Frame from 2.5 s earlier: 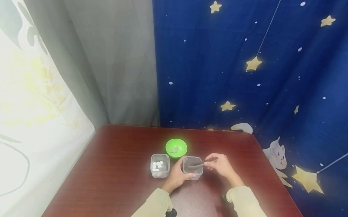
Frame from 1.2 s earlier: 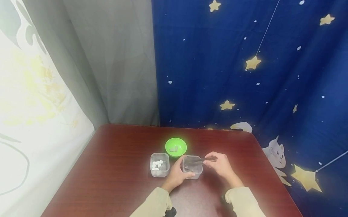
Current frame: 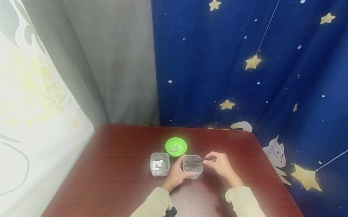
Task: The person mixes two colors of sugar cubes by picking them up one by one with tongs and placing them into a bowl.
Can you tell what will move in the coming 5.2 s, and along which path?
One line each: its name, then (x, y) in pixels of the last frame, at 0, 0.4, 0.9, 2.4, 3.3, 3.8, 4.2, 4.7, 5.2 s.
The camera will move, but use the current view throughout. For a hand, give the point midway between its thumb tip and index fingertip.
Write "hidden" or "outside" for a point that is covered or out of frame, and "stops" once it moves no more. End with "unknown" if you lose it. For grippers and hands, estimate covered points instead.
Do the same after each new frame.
metal tongs: (200, 162) (202, 159) (205, 153) (202, 142) (203, 157) (200, 162) (199, 163) (199, 163) (202, 161)
brown sugar cube: hidden (190, 161) (189, 153) hidden hidden hidden hidden hidden hidden
right hand: (202, 161) (205, 158) (208, 153) (206, 143) (206, 158) (202, 162) (200, 163) (200, 164) (204, 162)

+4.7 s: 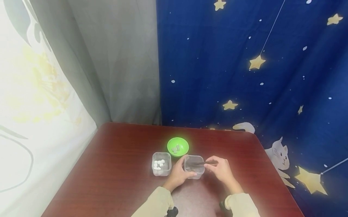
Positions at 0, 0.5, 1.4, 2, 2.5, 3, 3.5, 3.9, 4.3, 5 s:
metal tongs: (201, 164) (204, 162) (205, 156) (201, 149) (199, 146) (200, 147) (202, 152) (205, 156) (206, 159) (202, 164)
brown sugar cube: hidden (191, 161) (189, 153) (186, 144) (185, 141) hidden hidden hidden hidden hidden
right hand: (203, 165) (206, 162) (208, 157) (204, 151) (202, 148) (203, 149) (205, 153) (209, 157) (210, 160) (204, 163)

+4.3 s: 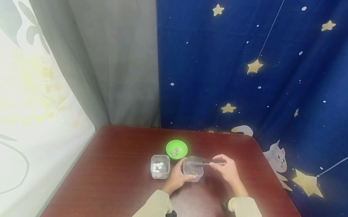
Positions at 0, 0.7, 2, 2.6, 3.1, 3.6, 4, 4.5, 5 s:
metal tongs: (205, 162) (201, 167) (204, 162) (206, 154) (205, 145) (203, 142) (203, 142) (205, 149) (205, 161)
brown sugar cube: hidden hidden (190, 164) (190, 152) (188, 143) (186, 139) hidden hidden hidden
right hand: (209, 162) (203, 165) (207, 161) (211, 153) (210, 146) (208, 142) (207, 142) (209, 150) (209, 161)

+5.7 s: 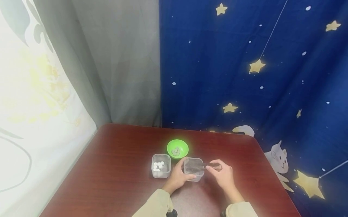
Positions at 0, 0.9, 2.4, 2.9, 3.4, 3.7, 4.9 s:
metal tongs: (203, 167) (202, 165) (207, 152) (206, 143) (205, 137) (205, 135) (205, 145)
brown sugar cube: hidden hidden (191, 151) (189, 141) (188, 133) (188, 132) hidden
right hand: (205, 166) (204, 165) (211, 150) (210, 143) (209, 136) (210, 134) (208, 145)

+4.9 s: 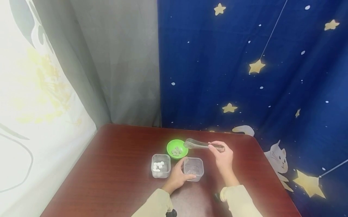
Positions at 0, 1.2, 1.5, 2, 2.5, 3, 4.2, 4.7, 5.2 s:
metal tongs: (204, 145) (204, 163) (203, 166) (201, 166) (201, 164) (203, 162) (204, 161) (206, 155) (205, 148)
brown sugar cube: hidden hidden hidden hidden hidden hidden (191, 164) (190, 155) (189, 147)
right hand: (208, 145) (208, 160) (205, 161) (203, 161) (204, 161) (205, 159) (207, 159) (209, 153) (209, 146)

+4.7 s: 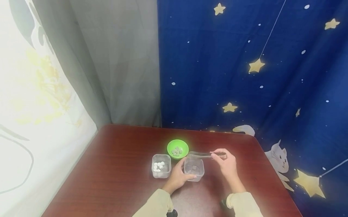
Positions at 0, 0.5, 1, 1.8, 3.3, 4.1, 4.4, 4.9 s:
metal tongs: (207, 155) (206, 148) (204, 140) (203, 138) (205, 164) stops
brown sugar cube: (191, 155) (189, 147) (187, 138) hidden hidden hidden hidden hidden
right hand: (210, 153) (210, 146) (209, 139) (208, 138) (208, 163) (204, 165) (205, 165) (207, 163)

